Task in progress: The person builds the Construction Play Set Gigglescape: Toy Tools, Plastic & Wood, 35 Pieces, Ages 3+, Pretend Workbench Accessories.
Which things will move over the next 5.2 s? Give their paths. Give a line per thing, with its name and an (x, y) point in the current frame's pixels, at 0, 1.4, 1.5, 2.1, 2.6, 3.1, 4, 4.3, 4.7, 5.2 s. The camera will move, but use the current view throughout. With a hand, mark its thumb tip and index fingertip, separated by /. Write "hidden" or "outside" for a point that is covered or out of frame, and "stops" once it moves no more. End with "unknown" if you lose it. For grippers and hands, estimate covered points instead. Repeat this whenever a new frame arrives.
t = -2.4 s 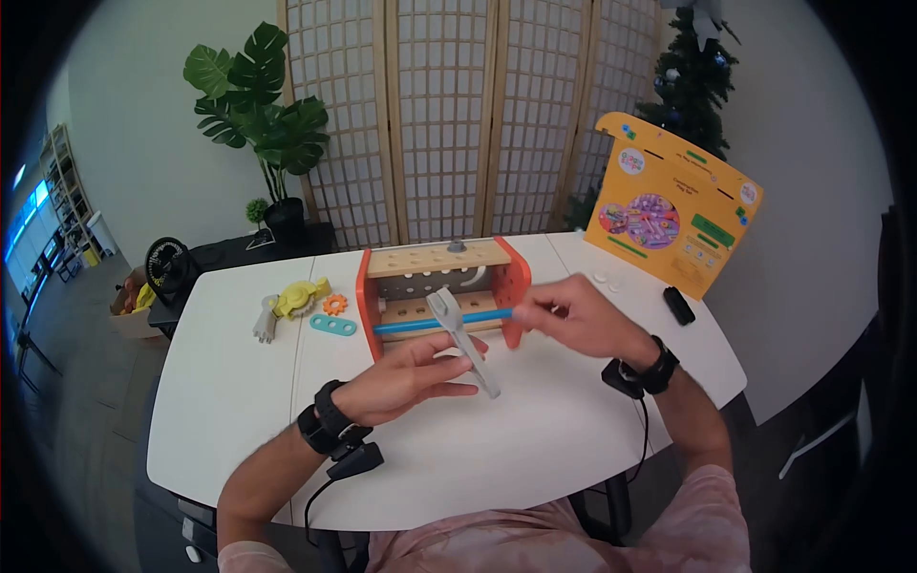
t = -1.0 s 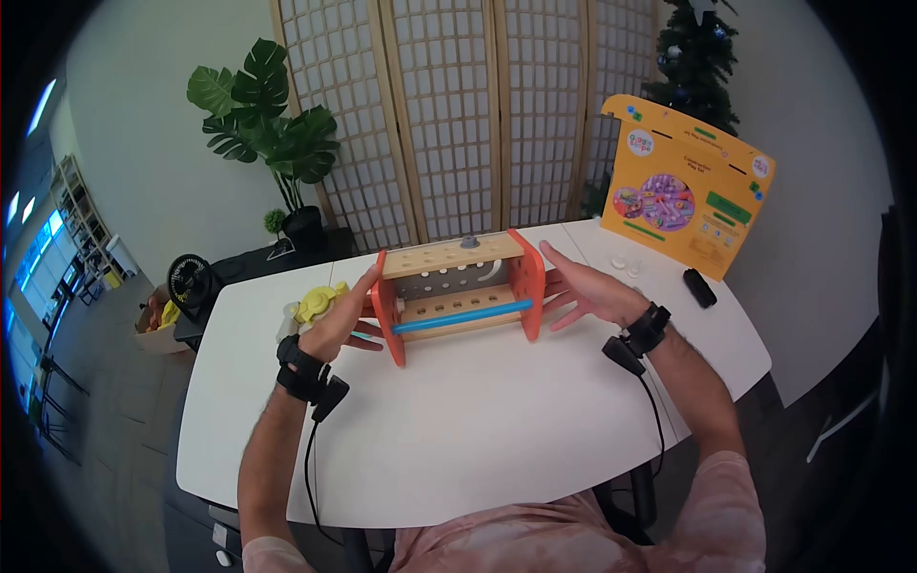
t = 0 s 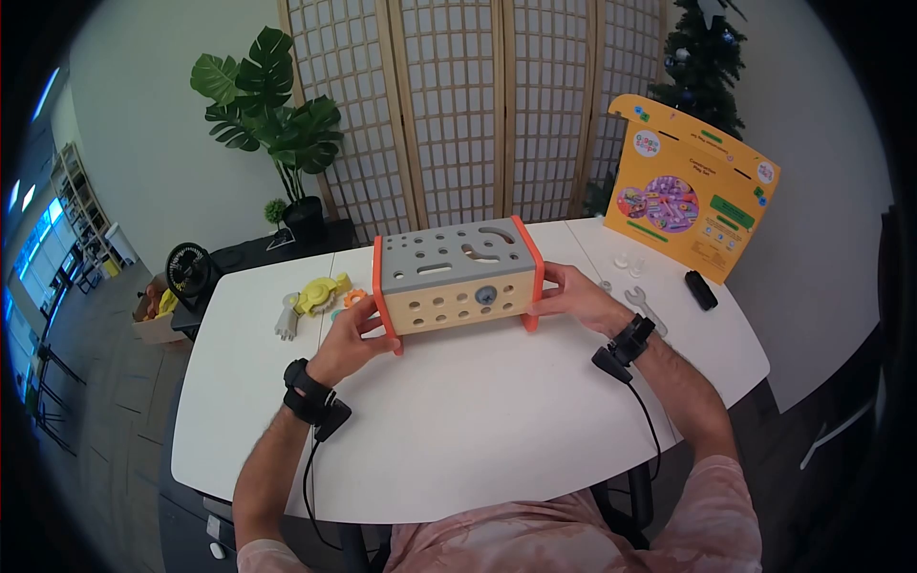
white toy bolt: (635, 269) (636, 269) (636, 269) (595, 254) (568, 279) (543, 313) (452, 336) (444, 325) (440, 315) (440, 316)
orange gear: (354, 298) (354, 298) (354, 298) (357, 298) (360, 300) (329, 250) (441, 305) stops
left hand: (398, 344)/(397, 294) (310, 305)/(301, 279) (309, 305)/(299, 280) (355, 299)/(346, 296) (360, 300)/(346, 294) (325, 253)/(320, 244) (428, 308)/(424, 297) (427, 310)/(423, 297) (427, 312)/(416, 265) (441, 329)/(424, 270)
right hand: (530, 306)/(518, 268) (637, 265)/(639, 260) (637, 262)/(639, 256) (597, 255)/(592, 250) (569, 293)/(565, 278) (545, 330)/(544, 314) (463, 352)/(451, 337) (451, 332)/(443, 326) (447, 316)/(438, 324) (464, 303)/(478, 313)

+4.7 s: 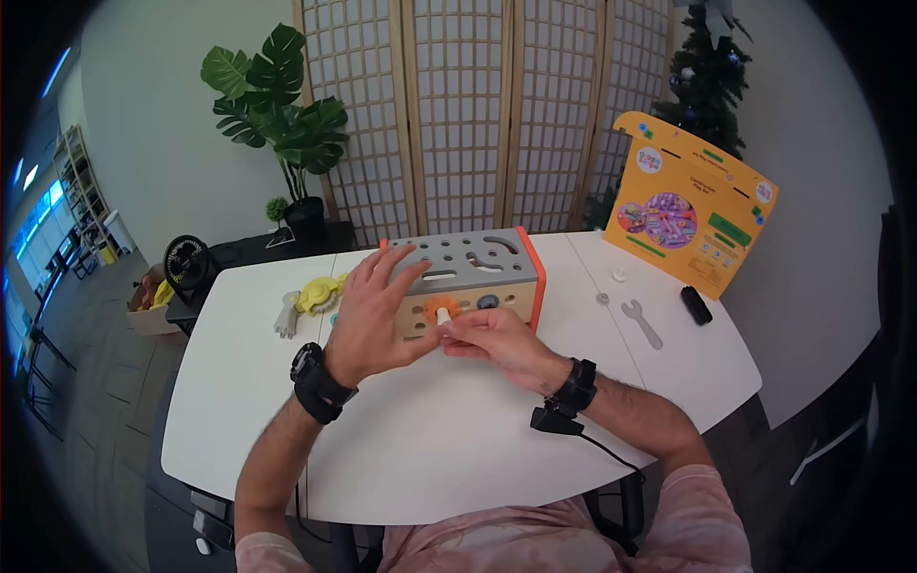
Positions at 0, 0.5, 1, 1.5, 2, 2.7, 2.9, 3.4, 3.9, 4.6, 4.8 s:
white toy bolt: (618, 275) (618, 275) (618, 275) (618, 275) (618, 275) (618, 275) (618, 275) (611, 262) (606, 253) (516, 254) (520, 255)
left hand: (431, 316)/(423, 269) (443, 334)/(428, 274) (442, 329)/(425, 276) (443, 327)/(424, 276) (439, 329)/(426, 275) (430, 340)/(429, 277) (429, 342)/(426, 275) (429, 338)/(420, 269) (417, 311)/(415, 277) (414, 291)/(407, 274) (416, 283)/(406, 269)
right hand: (450, 321)/(441, 328) (467, 308)/(480, 320) (509, 272)/(514, 246) (505, 274)/(516, 248) (493, 292)/(482, 261) (514, 308)/(511, 313) (554, 287)/(543, 283) (628, 271)/(613, 261) (603, 259)/(605, 245) (519, 254)/(517, 248) (518, 253)/(520, 251)

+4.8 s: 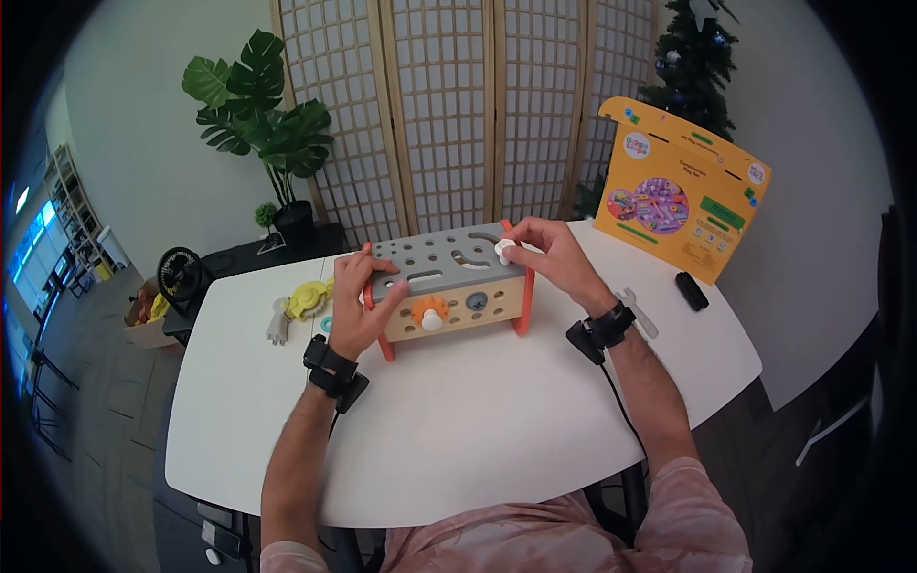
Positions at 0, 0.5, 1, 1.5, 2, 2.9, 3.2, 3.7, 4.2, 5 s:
left hand: (401, 284)/(390, 270) (403, 282)/(390, 274) (402, 283)/(391, 274) (403, 283)/(391, 275) (403, 282)/(391, 275) (402, 282)/(391, 275) (402, 283)/(391, 275) (404, 282)/(391, 274) (400, 281)/(389, 276) (301, 306)/(275, 285)
right hand: (503, 248)/(506, 246) (499, 246)/(520, 249) (518, 221)/(505, 242) (510, 235)/(503, 248) (511, 254)/(497, 243) (505, 263)/(511, 251) (504, 263)/(511, 252) (505, 262)/(510, 251) (504, 261)/(512, 251) (504, 270)/(503, 243)

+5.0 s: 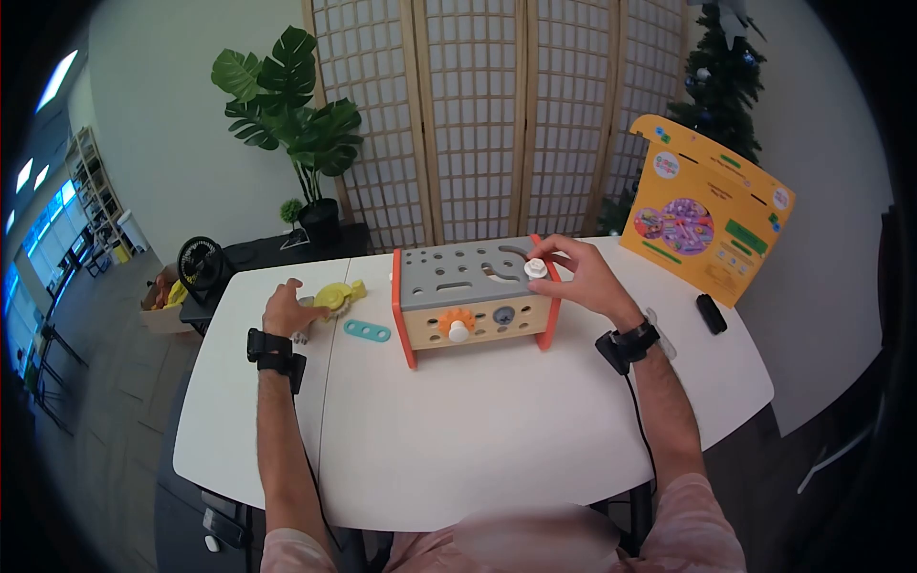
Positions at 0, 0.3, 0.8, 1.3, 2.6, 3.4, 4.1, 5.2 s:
white toy bolt: (536, 268) (536, 268) (536, 267) (537, 269) (536, 267) (536, 268) (537, 268) (530, 234)
yellow and gray toy circular saw: (331, 299) (327, 301) (340, 217) (417, 222) (410, 231) (409, 233) (408, 233) (437, 234)
left hand: (324, 306)/(299, 283) (307, 329)/(291, 316) (350, 244)/(354, 241) (401, 248)/(410, 231) (419, 253)/(415, 241) (404, 257)/(409, 245) (420, 256)/(415, 242) (440, 280)/(415, 252)

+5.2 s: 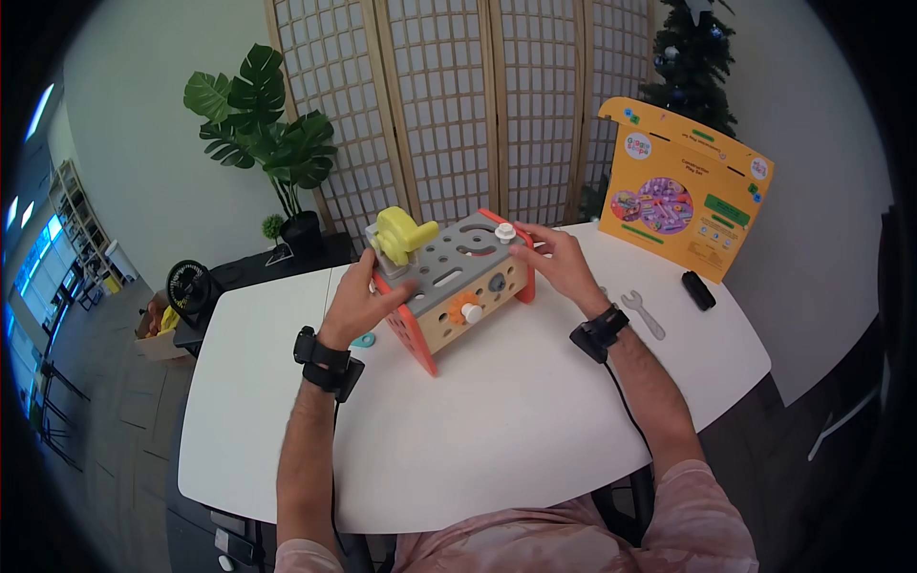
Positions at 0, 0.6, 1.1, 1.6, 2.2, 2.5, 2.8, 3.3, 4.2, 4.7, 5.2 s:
teal three-hole strip: (364, 340) (364, 340) (364, 340) (364, 340) (353, 330) (324, 298) (399, 301) (415, 298) (419, 294) stops
left hand: (414, 282)/(389, 256) (422, 283)/(391, 259) (424, 292)/(388, 260) (342, 334)/(346, 300) (342, 344)/(338, 325) (321, 317)/(320, 298) (390, 315)/(397, 287) (409, 313)/(411, 288) (401, 311)/(405, 284) (400, 310)/(403, 282) (385, 309)/(386, 273)
right hand: (510, 249)/(516, 224) (512, 245)/(515, 214) (525, 240)/(517, 211) (529, 243)/(514, 214) (532, 237)/(523, 209) (538, 223)/(532, 199) (482, 284)/(479, 271) (459, 297)/(455, 286) (457, 296)/(452, 283) (457, 297)/(454, 284) (478, 287)/(471, 261)

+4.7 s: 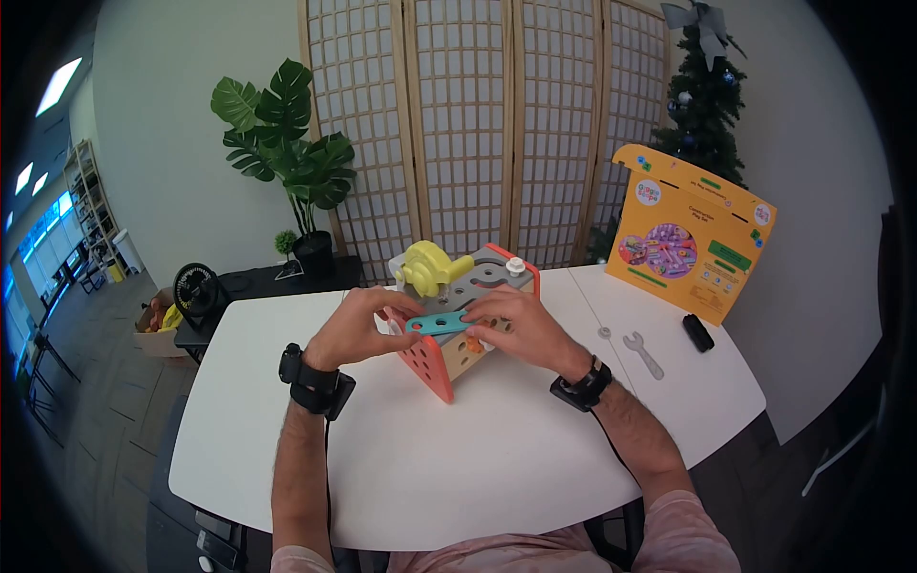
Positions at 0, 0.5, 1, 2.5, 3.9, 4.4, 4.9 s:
gray toy wrench: (643, 354) (643, 354) (643, 354) (643, 354) (584, 339) (519, 349) (499, 346)
small gray nut: (603, 332) (603, 332) (603, 332) (493, 373) (478, 374) stops
left hand: (416, 338)/(421, 312) (403, 335)/(406, 301) (392, 353)/(387, 288) (362, 340)/(364, 322) stops
right hand: (472, 330)/(469, 318) (492, 321)/(487, 297) (524, 304)/(507, 287) (523, 387)/(497, 368) (604, 343)/(602, 341) (544, 352)/(540, 351) (519, 348)/(516, 347)

